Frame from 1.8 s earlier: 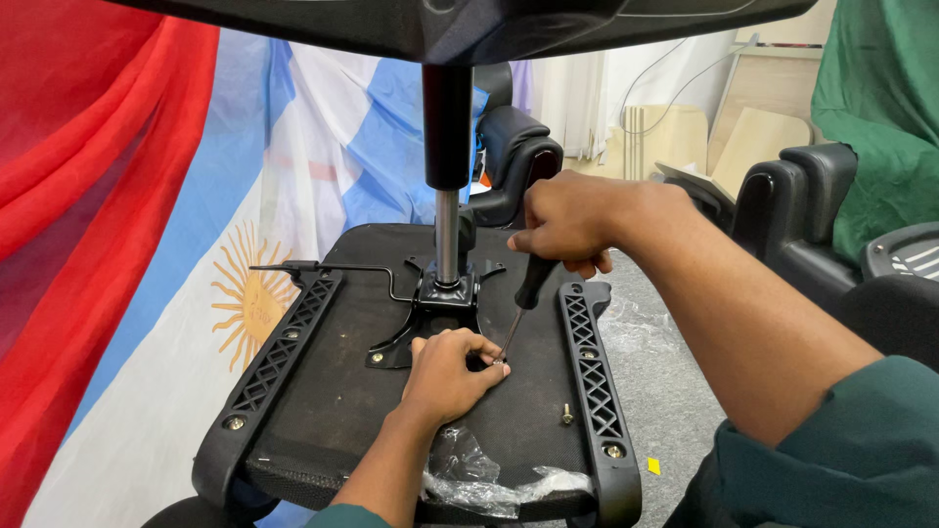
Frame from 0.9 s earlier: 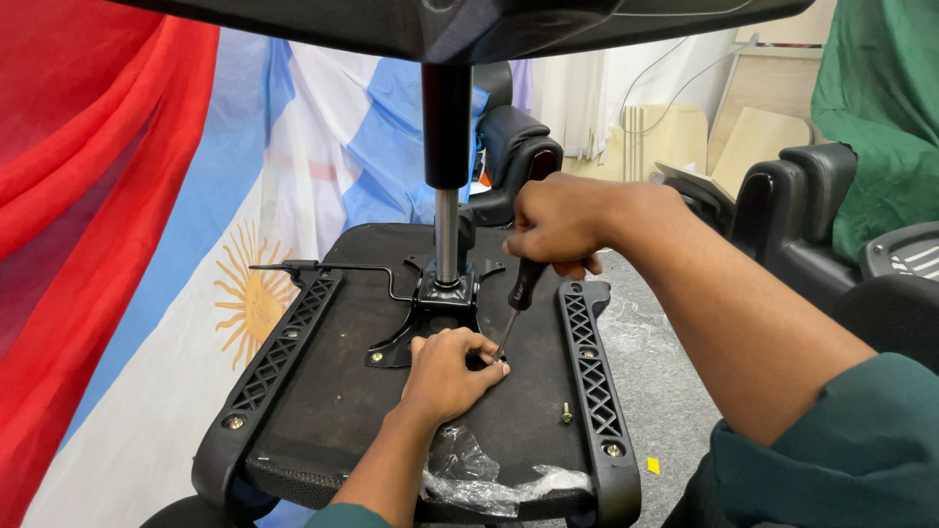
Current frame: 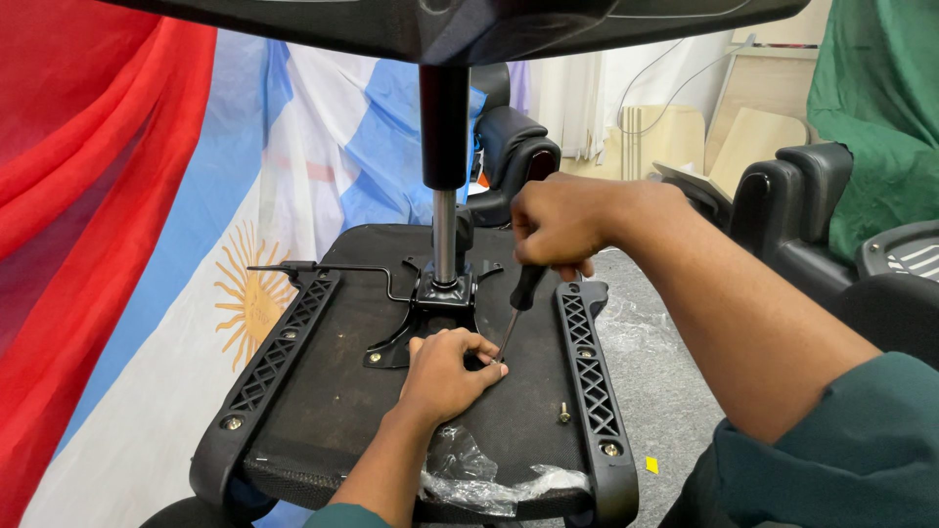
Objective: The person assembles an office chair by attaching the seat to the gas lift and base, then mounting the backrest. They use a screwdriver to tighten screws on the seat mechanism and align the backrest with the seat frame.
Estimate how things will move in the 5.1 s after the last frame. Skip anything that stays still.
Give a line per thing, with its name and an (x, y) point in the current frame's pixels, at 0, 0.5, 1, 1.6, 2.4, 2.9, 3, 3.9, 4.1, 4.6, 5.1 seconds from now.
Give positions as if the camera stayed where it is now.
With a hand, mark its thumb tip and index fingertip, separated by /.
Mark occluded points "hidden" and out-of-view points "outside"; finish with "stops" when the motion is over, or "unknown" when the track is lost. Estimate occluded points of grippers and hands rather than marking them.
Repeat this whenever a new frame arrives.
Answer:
right hand: (528, 253)/(545, 258) (512, 251)/(544, 255) (523, 238)/(547, 246) (521, 256)/(534, 231) (517, 270)/(534, 240) (524, 246)/(559, 258) (519, 246)/(557, 260) (518, 244)/(545, 244) (519, 259)/(535, 243) (519, 251)/(564, 269) (535, 257)/(532, 233)

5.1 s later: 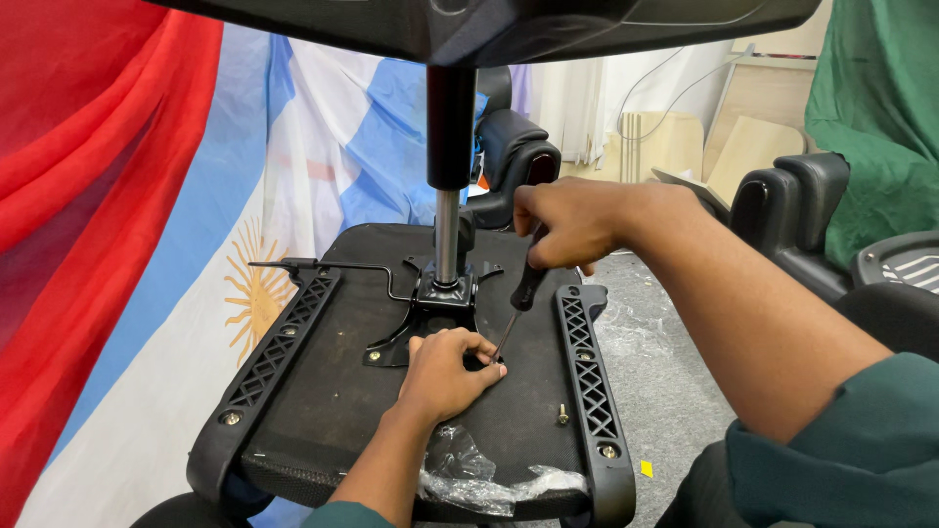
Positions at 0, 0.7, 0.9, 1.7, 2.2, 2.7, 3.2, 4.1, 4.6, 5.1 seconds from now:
right hand: (537, 257)/(534, 233) (529, 258)/(529, 225) (525, 249)/(576, 259) (516, 247)/(568, 266) (523, 263)/(520, 239) (511, 239)/(546, 252) (520, 249)/(552, 260) (513, 257)/(522, 243) (521, 246)/(555, 259) (526, 250)/(578, 272)

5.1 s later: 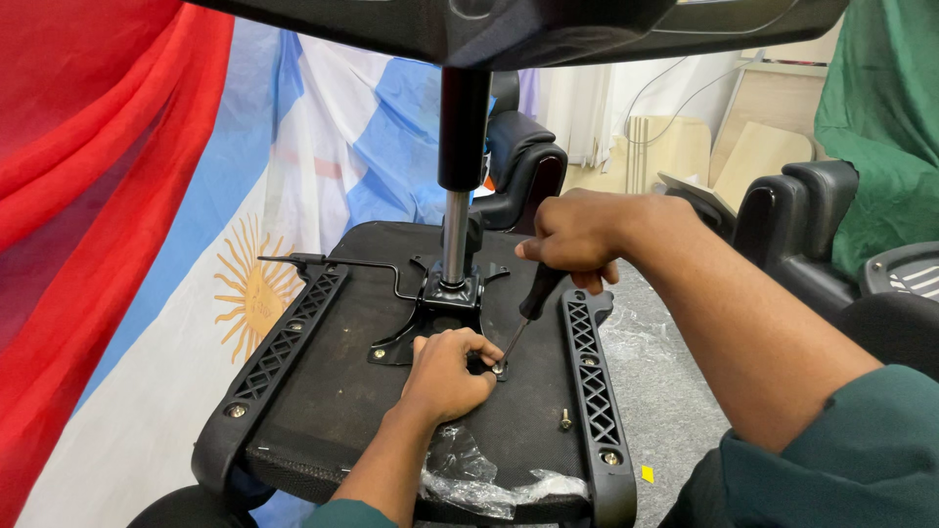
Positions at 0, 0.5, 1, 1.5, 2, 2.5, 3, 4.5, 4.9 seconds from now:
right hand: (530, 254)/(581, 276) (532, 271)/(536, 253) (525, 256)/(549, 263) (520, 252)/(555, 267) (522, 279)/(529, 261) (514, 269)/(542, 262) (530, 270)/(561, 269) (534, 259)/(575, 274) (546, 272)/(566, 269)

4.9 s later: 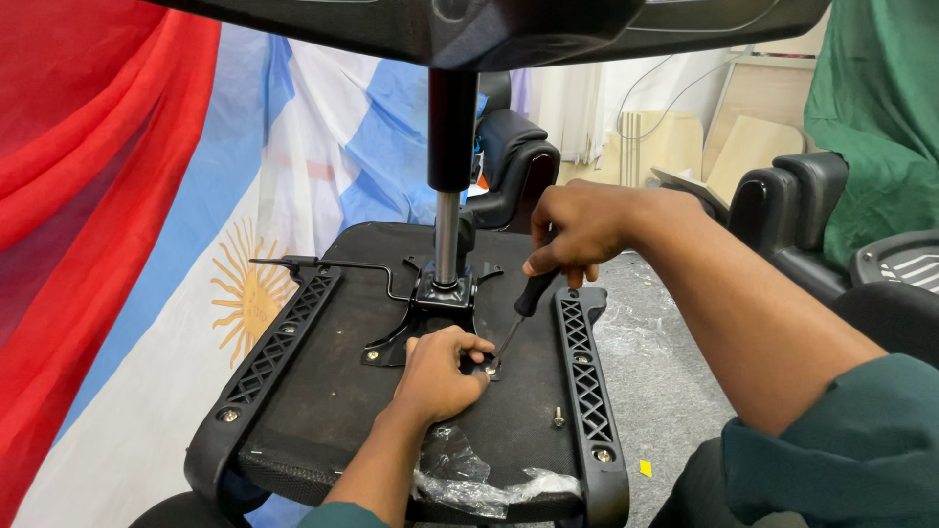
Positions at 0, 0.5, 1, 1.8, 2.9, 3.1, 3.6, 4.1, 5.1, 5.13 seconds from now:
black-handled screwdriver: (527, 302) (526, 306) (511, 296) (507, 299) (519, 300) (544, 267) (536, 316) stops
silver screw: (558, 418) (558, 418) (558, 418) (558, 418) (558, 418) (558, 418) (558, 418) (558, 418) (548, 396) (544, 393)
left hand: (483, 380)/(490, 351) (494, 379)/(487, 365) (486, 366)/(486, 362) (487, 368)/(490, 364) (487, 377)/(485, 371) (498, 377)/(484, 369) (550, 402)/(529, 371) (559, 414)/(563, 395) (557, 410)/(539, 396) (553, 406)/(535, 394)
right hand: (537, 270)/(558, 266) (536, 283)/(547, 271) (495, 259)/(531, 259) (508, 267)/(522, 259) (514, 249)/(554, 257) (574, 212)/(591, 244) (547, 354)/(560, 320) (535, 337)/(556, 325) (555, 350)/(558, 321) (556, 351)/(558, 322)

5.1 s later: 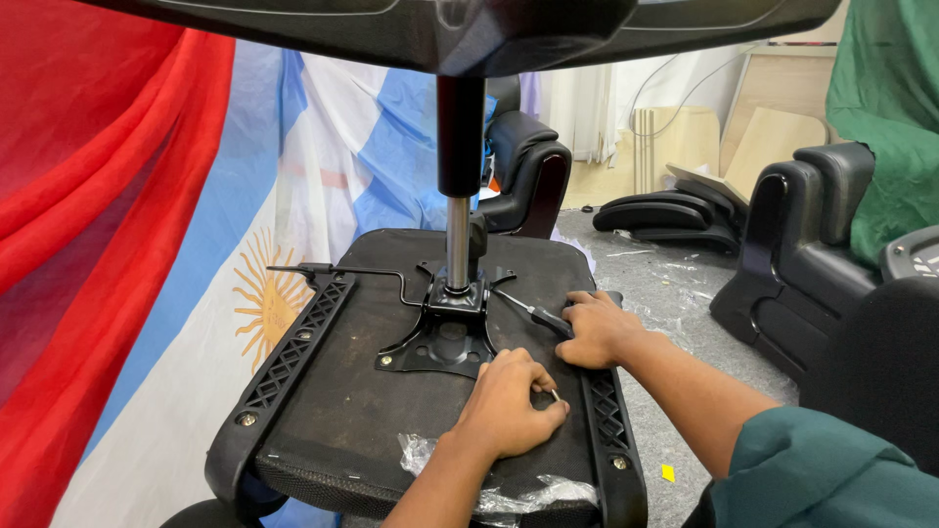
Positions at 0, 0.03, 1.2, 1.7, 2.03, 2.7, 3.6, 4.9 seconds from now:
black-handled screwdriver: (540, 315) (540, 315) (549, 327) (544, 348) (537, 367) (535, 335) (533, 383) (494, 419)
black office chair seat with gas lift and base: (450, 336) (450, 336) (442, 326) (442, 327) (444, 329) (441, 327) (437, 334) (426, 333)
silver screw: (556, 397) (553, 395) (446, 358) (458, 363) (460, 362) (455, 349) (449, 336) (508, 335)
left hand: (565, 411)/(547, 397) (562, 407)/(544, 396) (454, 364)/(440, 369) (463, 369)/(449, 367) (464, 368)/(451, 366) (460, 352)/(446, 365) (460, 335)/(443, 342) (513, 334)/(512, 322)
right hand: (564, 352)/(566, 322) (565, 352)/(567, 324) (592, 348)/(592, 347) (574, 387)/(584, 381) (560, 411)/(563, 409) (579, 342)/(570, 339) (578, 372)/(588, 374) (550, 428)/(543, 436)

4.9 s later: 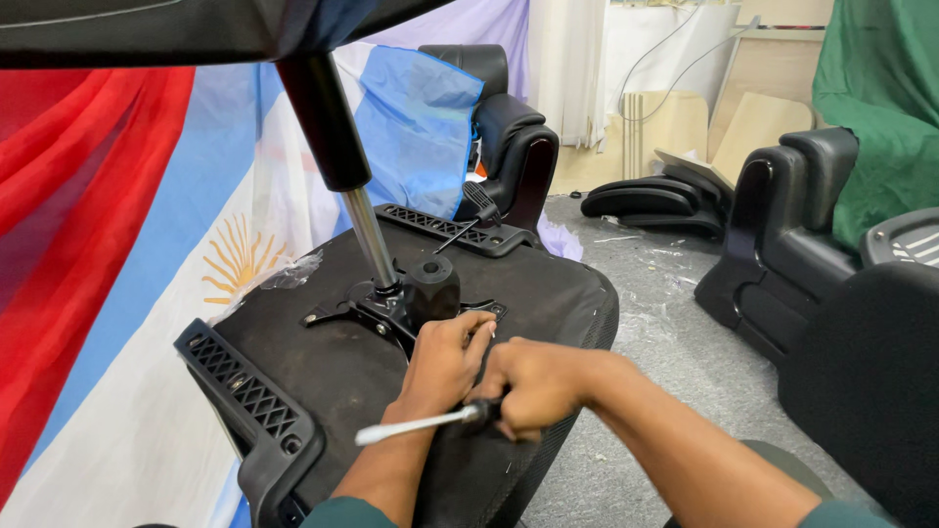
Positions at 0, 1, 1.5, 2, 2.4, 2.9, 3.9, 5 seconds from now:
black-handled screwdriver: (472, 414) (546, 285) (537, 295) (513, 321) (520, 308) (527, 274) (488, 241) (476, 246)
silver screw: (489, 326) (492, 309) (493, 302) (483, 317) (476, 327) stops
left hand: (493, 325)/(492, 312) (500, 324)/(496, 305) (485, 318)/(486, 304) (482, 318)/(480, 315) (472, 325)/(474, 321) (486, 332)/(480, 332) stops
right hand: (529, 423)/(523, 431) (558, 326)/(545, 314) (553, 337)/(541, 326) (535, 369)/(520, 357) (521, 339)/(507, 336) (547, 271)/(547, 248) (475, 203)/(494, 150) (446, 211)/(468, 170)

